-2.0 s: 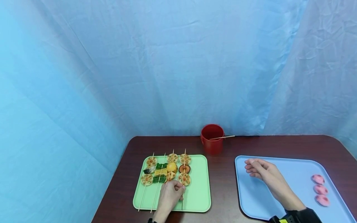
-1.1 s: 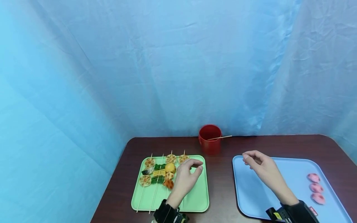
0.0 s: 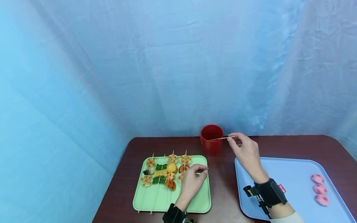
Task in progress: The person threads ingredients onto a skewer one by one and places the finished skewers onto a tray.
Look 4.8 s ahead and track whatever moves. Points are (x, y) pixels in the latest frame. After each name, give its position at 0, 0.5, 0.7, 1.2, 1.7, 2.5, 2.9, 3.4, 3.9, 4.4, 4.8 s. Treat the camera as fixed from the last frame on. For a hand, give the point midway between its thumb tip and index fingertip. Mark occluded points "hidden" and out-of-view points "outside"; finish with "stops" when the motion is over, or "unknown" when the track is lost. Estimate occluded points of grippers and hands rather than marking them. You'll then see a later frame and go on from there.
thin bamboo skewer: (221, 138) (230, 141) (235, 142) (231, 152) (215, 159) (206, 158) (205, 158) (206, 152) (207, 152) (208, 157) (209, 159)
left hand: (209, 169) (208, 169) (208, 168) (213, 162) (217, 158) (215, 159) (211, 159) (211, 163) (207, 166) (206, 169) (207, 170)
right hand: (230, 137) (244, 143) (251, 145) (255, 158) (239, 165) (235, 166) (244, 164) (270, 159) (296, 162) (315, 171) (316, 176)

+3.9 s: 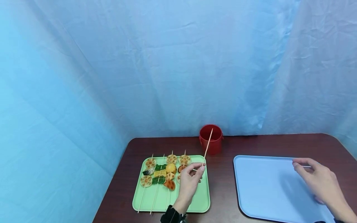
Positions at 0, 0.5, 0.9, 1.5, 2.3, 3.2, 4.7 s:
thin bamboo skewer: (206, 152) (207, 157) (207, 159) (209, 160) (211, 163) (218, 168) (225, 175)
round pink food piece: hidden hidden hidden hidden (283, 168) (258, 163) (248, 155)
left hand: (206, 165) (205, 168) (206, 170) (206, 170) (208, 172) (214, 177) (219, 184)
right hand: (294, 161) (314, 170) (314, 174) unknown

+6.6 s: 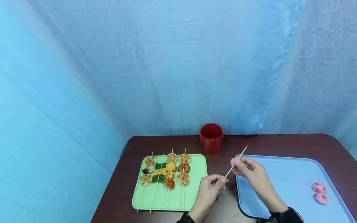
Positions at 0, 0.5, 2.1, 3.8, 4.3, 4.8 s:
thin bamboo skewer: (231, 169) (231, 170) (222, 166) (217, 166) stops
round pink food piece: (235, 162) (234, 164) (219, 171) (215, 171) stops
round pink food piece: (319, 188) (319, 188) (319, 188) hidden hidden (309, 176)
left hand: (228, 180) (228, 181) (220, 178) (216, 178) stops
right hand: (235, 159) (233, 161) (273, 160) unknown

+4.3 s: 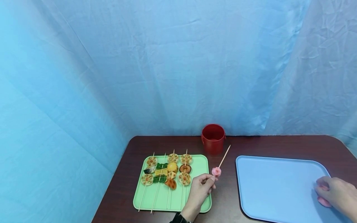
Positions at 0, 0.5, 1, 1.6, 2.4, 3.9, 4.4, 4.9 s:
thin bamboo skewer: (219, 167) (219, 168) (221, 169) (222, 171) (227, 174) (231, 176) (232, 176) (231, 173)
round pink food piece: (216, 172) (217, 172) (219, 174) (220, 175) (223, 178) (227, 181) (228, 180) (228, 177)
round pink food piece: hidden (312, 178) (299, 170) (275, 165) (255, 164) (251, 154) (247, 158) (236, 166)
left hand: (217, 179) (217, 180) (219, 181) (220, 182) (223, 185) (226, 188) (226, 187) (227, 184)

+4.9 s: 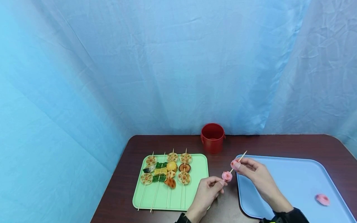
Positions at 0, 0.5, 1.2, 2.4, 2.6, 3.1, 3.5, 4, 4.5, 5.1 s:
thin bamboo skewer: (230, 172) (230, 172) (226, 171) (221, 168) (221, 168) (221, 168) (220, 168) (222, 169) (224, 171) (227, 173)
round pink food piece: (227, 177) (226, 176) (223, 176) (218, 172) (218, 172) (218, 172) (218, 172) (219, 174) (221, 175) (223, 177)
round pink food piece: (235, 165) (233, 167) (229, 168) (224, 164) (223, 164) (223, 164) (223, 164) (224, 165) (227, 167) (229, 169)
round pink food piece: (322, 199) (322, 199) (322, 199) (322, 199) (322, 199) (309, 189) (300, 182) (290, 175) (272, 168) (259, 160)
left hand: (227, 184) (226, 183) (223, 182) (218, 179) (218, 179) (218, 178) (218, 179) (219, 180) (221, 182) (223, 184)
right hand: (235, 161) (233, 163) (253, 158) unknown

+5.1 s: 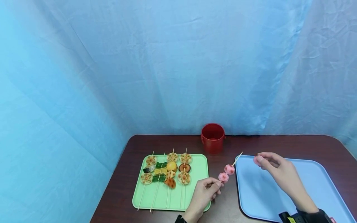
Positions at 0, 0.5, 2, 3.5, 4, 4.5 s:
thin bamboo skewer: (226, 173) (228, 175) (228, 176) (227, 174) (215, 180) hidden
round pink food piece: (223, 177) (226, 179) (225, 179) (224, 178) (216, 178) hidden
round pink food piece: (229, 170) (232, 171) (232, 173) (230, 169) (218, 169) hidden
round pink food piece: (259, 160) (254, 152) (246, 156) (234, 161) (221, 160) hidden
left hand: (223, 185) (225, 186) (225, 186) (223, 186) (216, 187) unknown
right hand: (257, 156) (255, 146) (246, 152) (234, 157) (230, 156) unknown

